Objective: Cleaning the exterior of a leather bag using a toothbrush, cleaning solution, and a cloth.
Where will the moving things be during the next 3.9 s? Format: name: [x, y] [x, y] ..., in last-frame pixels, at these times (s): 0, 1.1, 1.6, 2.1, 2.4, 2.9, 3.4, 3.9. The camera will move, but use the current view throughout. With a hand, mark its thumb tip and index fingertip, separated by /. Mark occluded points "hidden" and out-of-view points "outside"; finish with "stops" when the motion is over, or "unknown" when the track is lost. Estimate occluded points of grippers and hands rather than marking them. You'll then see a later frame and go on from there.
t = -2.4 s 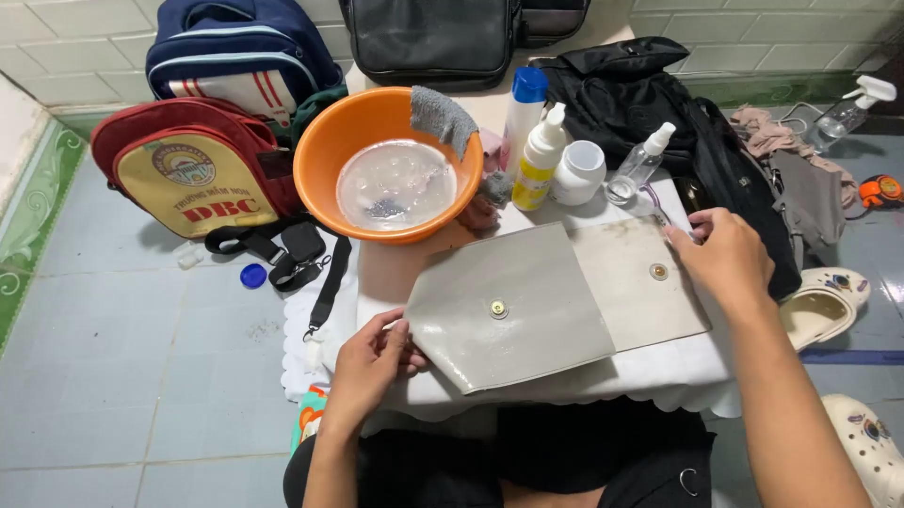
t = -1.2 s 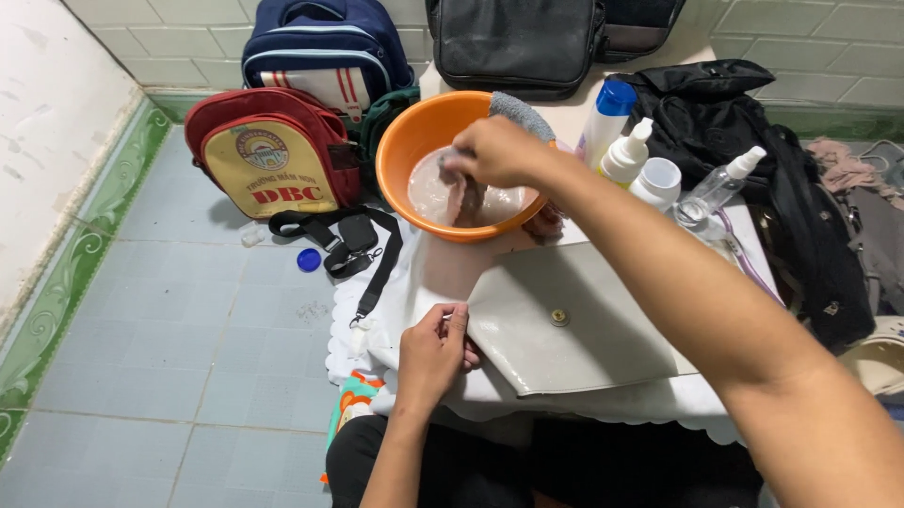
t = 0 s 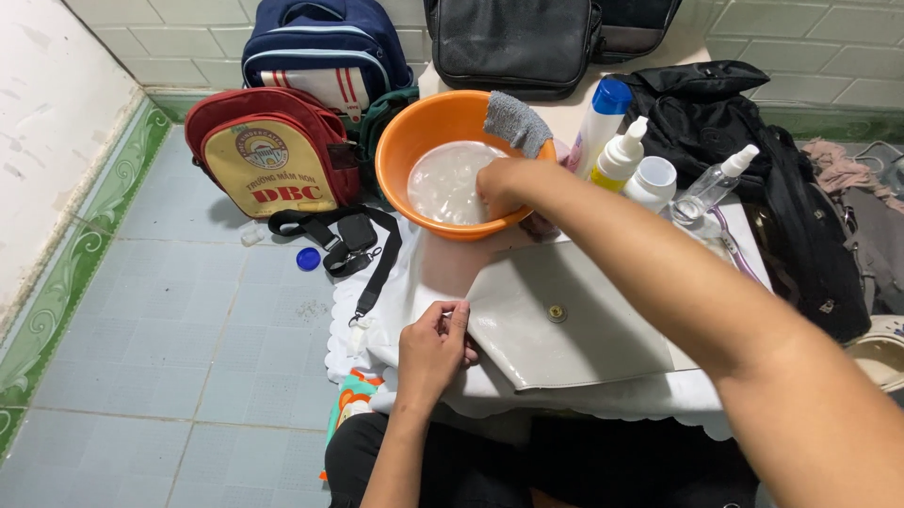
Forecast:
grey leather bag: [579, 322] [629, 308] [633, 307] [634, 301] [581, 320] [580, 319] [582, 321] [585, 324]
small pink and grey cloth: hidden [432, 161] [424, 149] [414, 136] [408, 127] [401, 98] [424, 129] [444, 154]
right hand: [494, 227]/[492, 206] [410, 187]/[429, 171] [438, 175]/[434, 174] [425, 171]/[417, 173] [417, 160]/[406, 122] [396, 100]/[422, 119] [445, 118]/[463, 146] [445, 160]/[443, 151]

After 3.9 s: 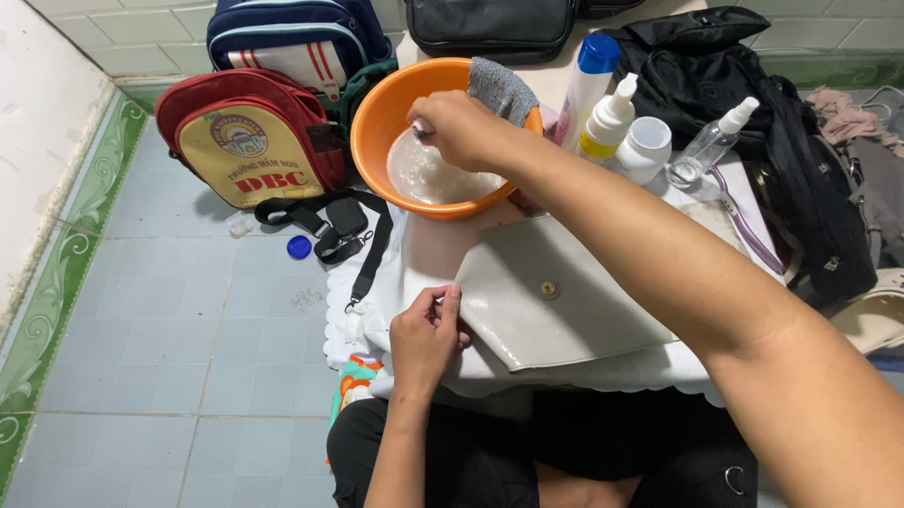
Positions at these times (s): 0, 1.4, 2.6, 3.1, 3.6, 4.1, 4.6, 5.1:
grey leather bag: [576, 299] [639, 288] [598, 302] [613, 283] [610, 318] [608, 314] [611, 288] [609, 281]
small pink and grey cloth: [421, 130] [589, 261] [611, 271] [461, 279] [544, 242] [552, 226] [630, 228] [486, 291]
right hand: [422, 136]/[420, 126] [572, 291]/[570, 273] [613, 296]/[605, 292] [470, 296]/[467, 294] [573, 256]/[564, 256] [570, 259]/[545, 246] [652, 239]/[636, 229] [484, 330]/[456, 325]

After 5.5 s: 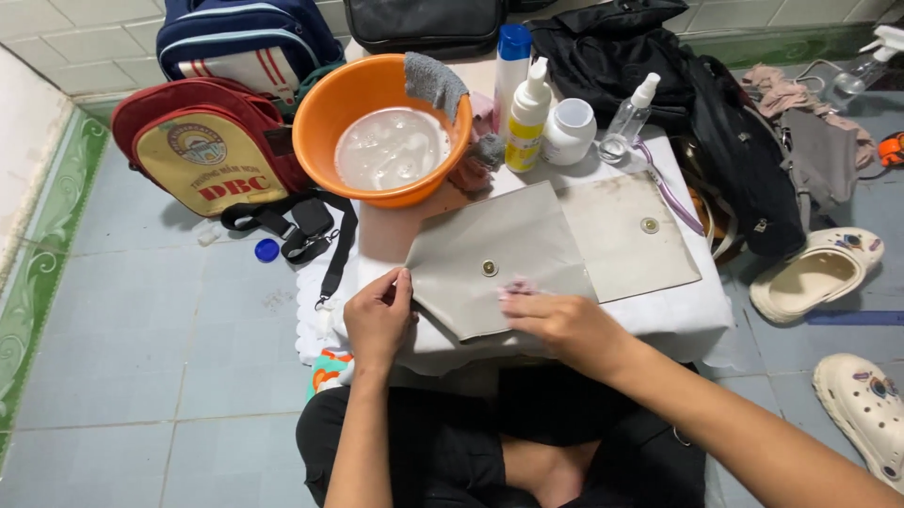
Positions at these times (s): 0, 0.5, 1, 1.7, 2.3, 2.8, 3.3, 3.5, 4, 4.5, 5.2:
grey leather bag: [548, 250] [546, 243] [549, 242] [565, 220] [554, 239] [548, 244] [536, 250] [543, 246] [544, 244] stops
small pink and grey cloth: [517, 291] [495, 267] [464, 299] [525, 224] [474, 233] [582, 228] [533, 237] [562, 209] [613, 226] [717, 280] [670, 294]
left hand: [405, 276]/[403, 271] [406, 275]/[404, 271] [406, 276]/[404, 272] [405, 275]/[403, 270] [404, 274]/[402, 271] [407, 276]/[405, 273] [405, 276]/[403, 273] [404, 277]/[403, 274] [404, 280]/[403, 276] [373, 287]/[373, 270] [363, 279]/[369, 265]
right hand: [534, 313]/[507, 324] [497, 288]/[479, 278] [473, 318]/[452, 320] [527, 252]/[508, 254] [476, 258]/[474, 264] [598, 227]/[575, 233] [532, 251]/[524, 258] [571, 210]/[559, 217] [637, 236]/[604, 231] [751, 267]/[733, 246] [668, 276]/[653, 262]

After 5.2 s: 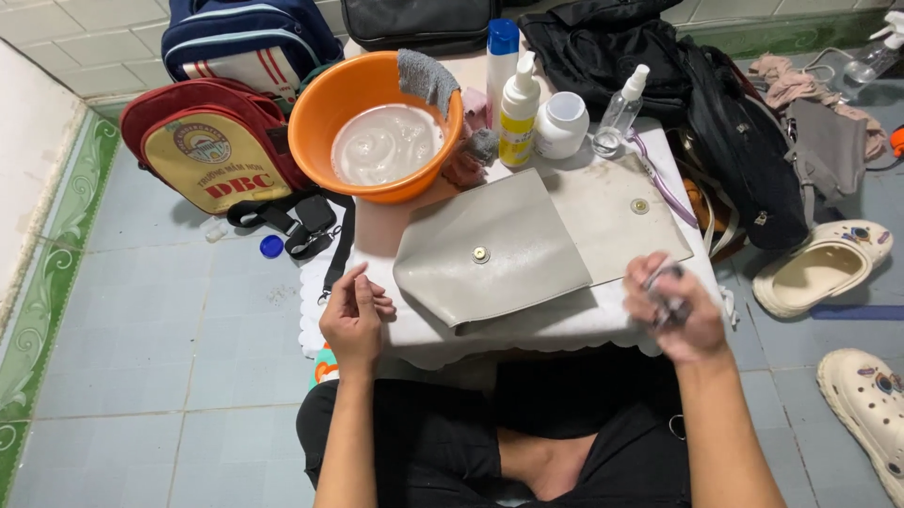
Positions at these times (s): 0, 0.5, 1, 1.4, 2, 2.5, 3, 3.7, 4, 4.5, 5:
grey leather bag: [540, 237] [547, 242] [542, 253] [548, 253] [542, 269] [551, 294] [557, 291] [551, 262] [547, 254] [547, 251] [547, 245]
small pink and grey cloth: [667, 295] [482, 345] [536, 361] [561, 359] [594, 377] [655, 406] [683, 356] [654, 323] [654, 328] [657, 335] [739, 264]
left hand: [360, 279]/[366, 265] [406, 241]/[415, 218] [424, 371]/[425, 263] [445, 366]/[429, 266] [478, 332]/[431, 291] [521, 315]/[427, 262] [520, 305]/[459, 243] [516, 281]/[545, 227] [567, 301]/[563, 246] [616, 310]/[566, 239] [627, 334]/[565, 236]
right hand: [665, 277]/[649, 263] [451, 353]/[475, 356] [503, 379]/[508, 352] [520, 369]/[525, 333] [565, 358]/[562, 356] [647, 348]/[624, 346] [672, 289]/[635, 290] [648, 271]/[626, 286] [645, 276]/[622, 289] [643, 283]/[618, 299] [778, 242]/[743, 221]

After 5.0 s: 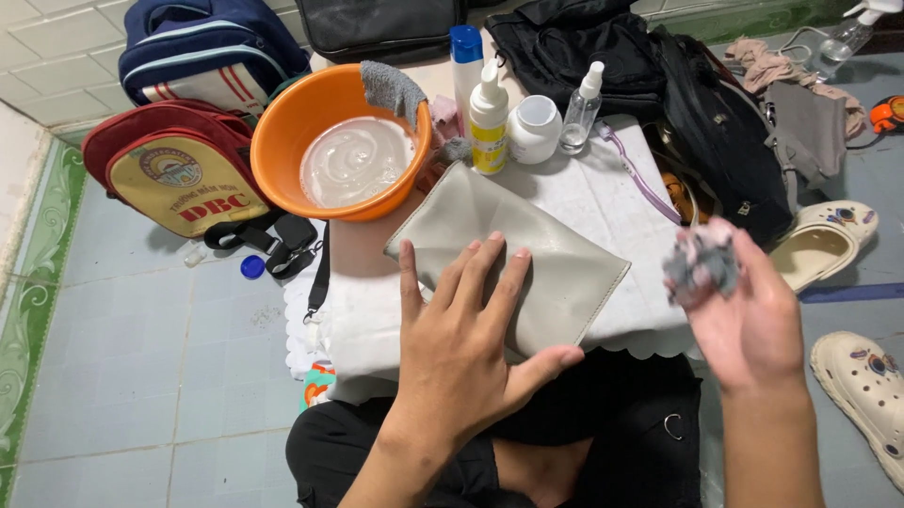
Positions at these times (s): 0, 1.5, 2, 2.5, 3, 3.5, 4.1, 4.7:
grey leather bag: [508, 257] [464, 309] [469, 315] [491, 298] stops
small pink and grey cloth: [701, 267] [601, 216] [589, 221] stops
purple and white toothbrush: [638, 176] [638, 176] [631, 171] [724, 99] [573, 100] [533, 110] [547, 131] [574, 87]
left hand: [587, 349]/[520, 250] [424, 433]/[380, 348] [398, 404]/[357, 347] [424, 388]/[366, 324] [426, 380]/[360, 321] stops
right hand: [743, 239]/[709, 217] [588, 252]/[613, 190] [646, 189]/[653, 163] [734, 148]/[746, 132] [597, 84]/[587, 89] [555, 77]/[555, 85] [556, 102]/[569, 92] [594, 60]/[596, 55]

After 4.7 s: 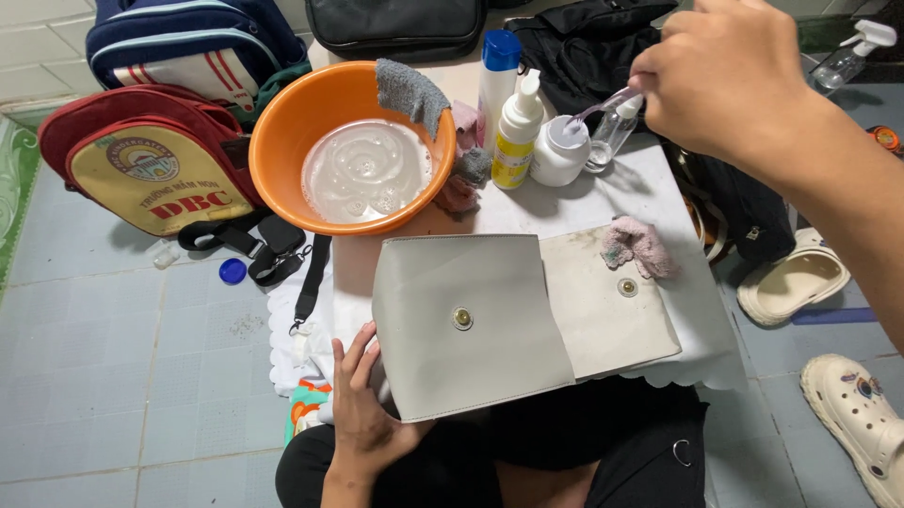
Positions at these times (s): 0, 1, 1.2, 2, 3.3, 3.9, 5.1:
purple and white toothbrush: [617, 99] [540, 314] [511, 318] [508, 317] [511, 317] [574, 319] [562, 333]
right hand: [650, 74]/[652, 69] [582, 339]/[577, 322] [554, 341]/[548, 322] [548, 341]/[545, 322] [550, 342]/[550, 320] [608, 354]/[610, 333] [608, 344]/[584, 324]

